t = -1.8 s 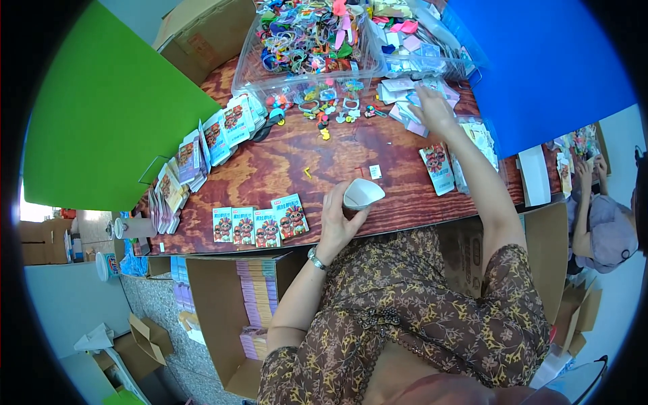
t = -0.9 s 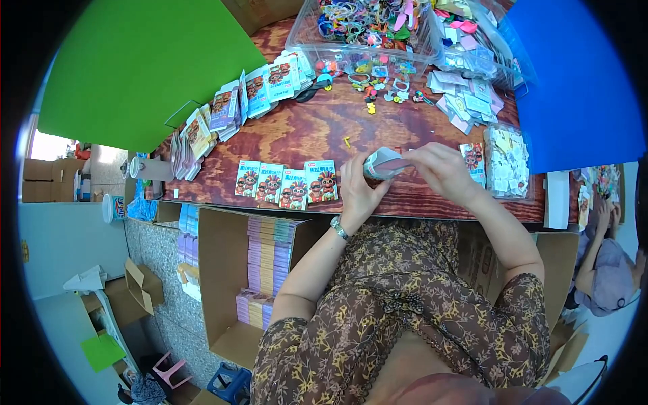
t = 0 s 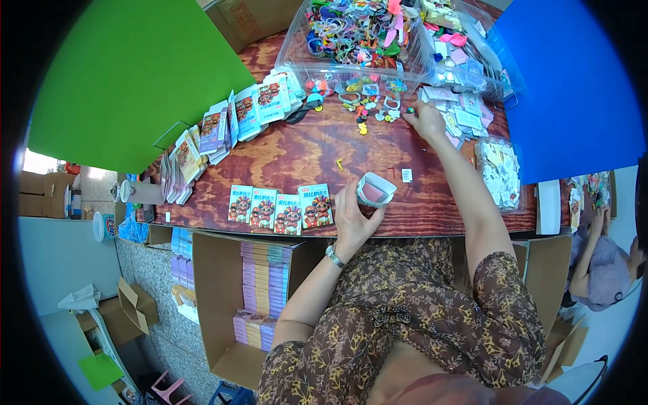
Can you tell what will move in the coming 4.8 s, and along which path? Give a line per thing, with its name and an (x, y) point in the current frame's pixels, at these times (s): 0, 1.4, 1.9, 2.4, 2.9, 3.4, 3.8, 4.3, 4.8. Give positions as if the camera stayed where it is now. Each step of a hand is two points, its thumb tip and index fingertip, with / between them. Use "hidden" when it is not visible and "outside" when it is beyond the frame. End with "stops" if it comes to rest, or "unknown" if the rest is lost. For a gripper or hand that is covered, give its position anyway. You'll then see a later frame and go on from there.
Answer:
blue cartoon box: (374, 191) hidden (373, 191) (370, 189) (365, 181) (377, 187) (376, 187) (378, 189) (386, 185)
flat pink packet: (374, 191) hidden (373, 191) (370, 189) (373, 188) (376, 186) (376, 185) (378, 188) (385, 185)
pale plastic ring toy: (392, 103) (392, 103) (392, 129) (394, 134) hidden hidden hidden hidden hidden
small teal stick toy: (411, 111) (416, 141) stops
small white sticker: hidden hidden hidden hidden hidden hidden hidden (493, 185) (484, 163)
right hand: (406, 117)/(416, 109) (409, 109)/(407, 104) (399, 125)/(397, 122) (396, 126)/(401, 120) (372, 194)/(374, 179) (495, 162)/(497, 156) (504, 156)/(504, 155) (489, 189)/(494, 181) (483, 166)/(482, 167)

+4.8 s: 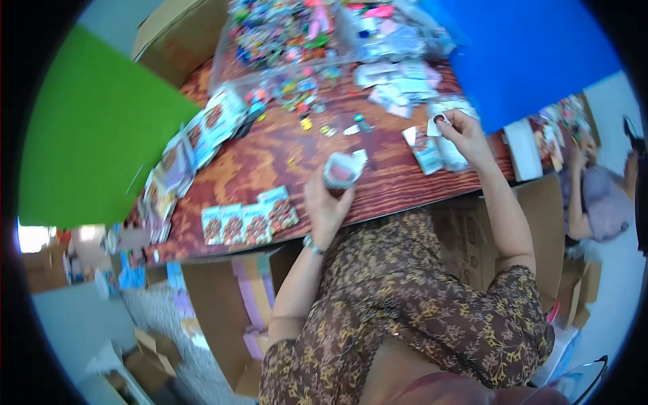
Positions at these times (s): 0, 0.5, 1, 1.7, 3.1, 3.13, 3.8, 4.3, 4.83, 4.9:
blue cartoon box: (341, 172) (329, 175) (337, 186) (338, 191) (341, 195) (343, 194) (278, 208) stops
blue cartoon box: (424, 151) (424, 151) (424, 151) (424, 151) (424, 151) (424, 151) (392, 162) (347, 190) stops
flat pink packet: hidden hidden hidden hidden hidden hidden hidden (396, 105) (389, 133) (389, 141)
small white sticker: (437, 124) (330, 173) hidden hidden hidden hidden hidden hidden hidden hidden
left hand: (350, 186)/(325, 164) (346, 185)/(308, 165) (339, 198)/(332, 187) (337, 200)/(329, 191) (340, 203)/(335, 191) (340, 203)/(336, 191) (334, 198)/(331, 167) (359, 209)/(331, 180) stops
right hand: (436, 127)/(437, 128) (349, 180)/(340, 165) (354, 188)/(345, 179) (347, 189)/(341, 184) (359, 200)/(346, 189) (360, 200)/(346, 189) (403, 161)/(391, 141) (396, 128)/(396, 107) (394, 144)/(395, 108) (395, 146)/(395, 112)

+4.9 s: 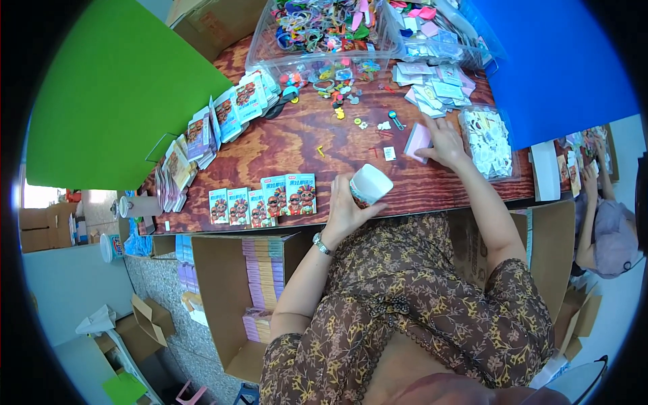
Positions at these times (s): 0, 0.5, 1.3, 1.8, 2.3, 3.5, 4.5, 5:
blue cartoon box: (370, 186) (357, 176) (357, 176) (350, 174) (344, 181) (355, 178) (382, 174) (382, 175)
flat pink packet: (418, 142) (373, 164) (364, 178) (358, 174) (352, 181) hidden (375, 175) (374, 175)
left hand: (382, 204)/(355, 173) (374, 190)/(345, 171) (372, 190)/(345, 167) (373, 188)/(341, 165) (369, 192)/(337, 171) (369, 191)/(346, 164) (379, 192)/(363, 160) (379, 191)/(362, 161)
right hand: (423, 147)/(427, 114) (396, 159)/(394, 152) (338, 101)/(337, 89) (332, 95)/(333, 89) (329, 93)/(327, 91) (381, 176)/(374, 172) (492, 129)/(492, 120) (487, 129)/(487, 126)

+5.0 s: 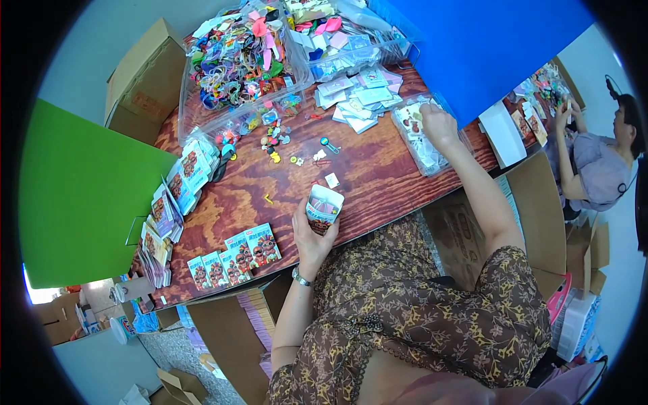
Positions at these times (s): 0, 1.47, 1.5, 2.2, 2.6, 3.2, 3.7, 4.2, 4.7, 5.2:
blue cartoon box: (323, 209) (320, 208) (320, 207) (309, 208) (312, 211) (314, 219) (314, 221) (312, 225) (308, 228) (281, 243)
left hand: (333, 220)/(307, 197) (332, 220)/(303, 199) (334, 218)/(304, 197) (328, 213)/(289, 197) (328, 220)/(294, 210) (318, 231)/(308, 220) (316, 232)/(309, 225) (314, 231)/(303, 227) (310, 236)/(307, 228) (211, 267)/(190, 269)
right hand: (424, 119)/(425, 115) (433, 138)/(434, 134) (431, 137)/(432, 133) (325, 207)/(307, 199) (327, 215)/(318, 208) (324, 218)/(310, 209) (321, 222)/(313, 217) (325, 227)/(312, 226) (330, 231)/(312, 227) (289, 236)/(267, 228)

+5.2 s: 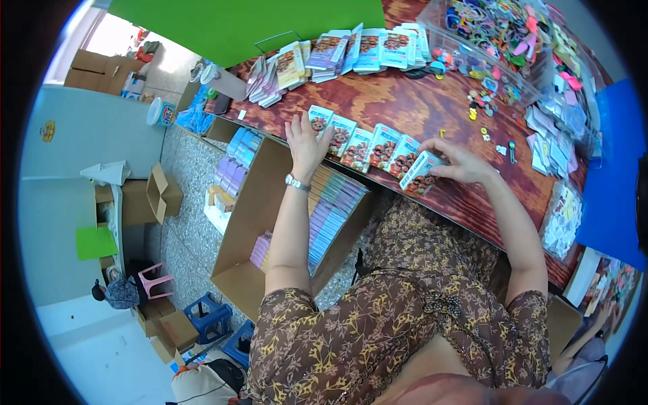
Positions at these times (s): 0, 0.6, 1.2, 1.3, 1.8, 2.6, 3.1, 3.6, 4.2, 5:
blue cartoon box: (403, 158) (397, 161) (402, 161) (402, 162) (408, 164) (411, 166) (410, 154) (401, 158) (363, 150) (320, 130)
blue cartoon box: (421, 173) (415, 173) (418, 177) (417, 177) (422, 180) (424, 179) (425, 179) (408, 168) (372, 155) (333, 134)
blue cartoon box: (319, 120) (324, 119) (353, 133) (355, 133) (366, 144) (372, 121) (377, 120) (373, 122) (328, 128) (304, 122)
blue cartoon box: (339, 135) (344, 136) (349, 144) (349, 146) hidden hidden (384, 129) (382, 129) (336, 134) (313, 126)
blue cartoon box: (357, 150) (357, 150) (357, 150) (357, 150) (366, 162) (389, 134) (394, 137) (389, 138) (345, 141) (301, 123)
blue cartoon box: (382, 147) (384, 150) (390, 156) (390, 159) (394, 161) (396, 161) (397, 149) (392, 151) (353, 148) (310, 127)
left hand: (332, 128)/(309, 111) (334, 134)/(304, 111) (348, 137)/(338, 132) (354, 142)/(339, 131) (366, 152)/(363, 142) (389, 150)/(377, 111) (403, 164)/(381, 114) (380, 134)/(368, 113) (337, 159)/(329, 114) (316, 100)/(305, 84)
right hand: (434, 176)/(422, 151) (423, 173)/(375, 134) (426, 176)/(387, 147) (427, 177)/(389, 148) (430, 179)/(396, 148) (430, 179)/(398, 146) (431, 191)/(431, 140) (415, 177)/(402, 127) (381, 163)/(354, 120) (373, 126)/(356, 95)

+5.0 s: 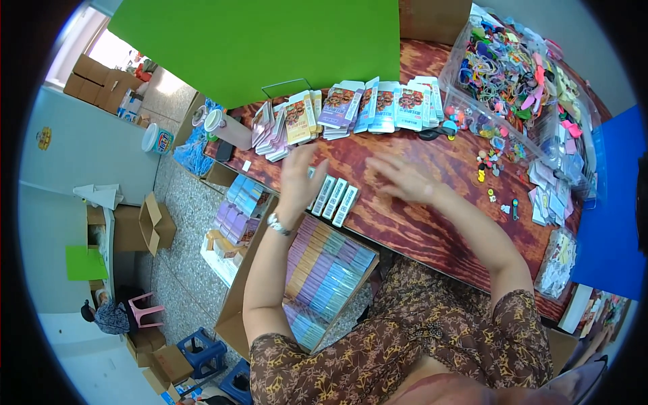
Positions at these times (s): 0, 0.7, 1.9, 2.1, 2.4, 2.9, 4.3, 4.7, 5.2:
blue cartoon box: (317, 188) (297, 181) stops
blue cartoon box: (327, 193) (306, 185) stops
stack of flat blue cartons: hidden (383, 103) (400, 122) (422, 156) (439, 194) (438, 204) (465, 213) (469, 214) (478, 217)
left hand: (330, 165)/(319, 146) (391, 127)/(381, 102) (382, 119)/(369, 108) (414, 145)/(408, 137) (434, 181)/(426, 165) (435, 193)/(425, 171) (458, 232)/(453, 180) (456, 230)/(451, 182) (460, 222)/(450, 181)
right hand: (385, 190)/(370, 159) (415, 135)/(420, 112) (400, 122)/(403, 110) (419, 157)/(428, 140) (449, 209)/(460, 185) (484, 166)/(482, 159) (495, 182)/(497, 175) (500, 169)/(499, 161) (503, 175)/(503, 162)

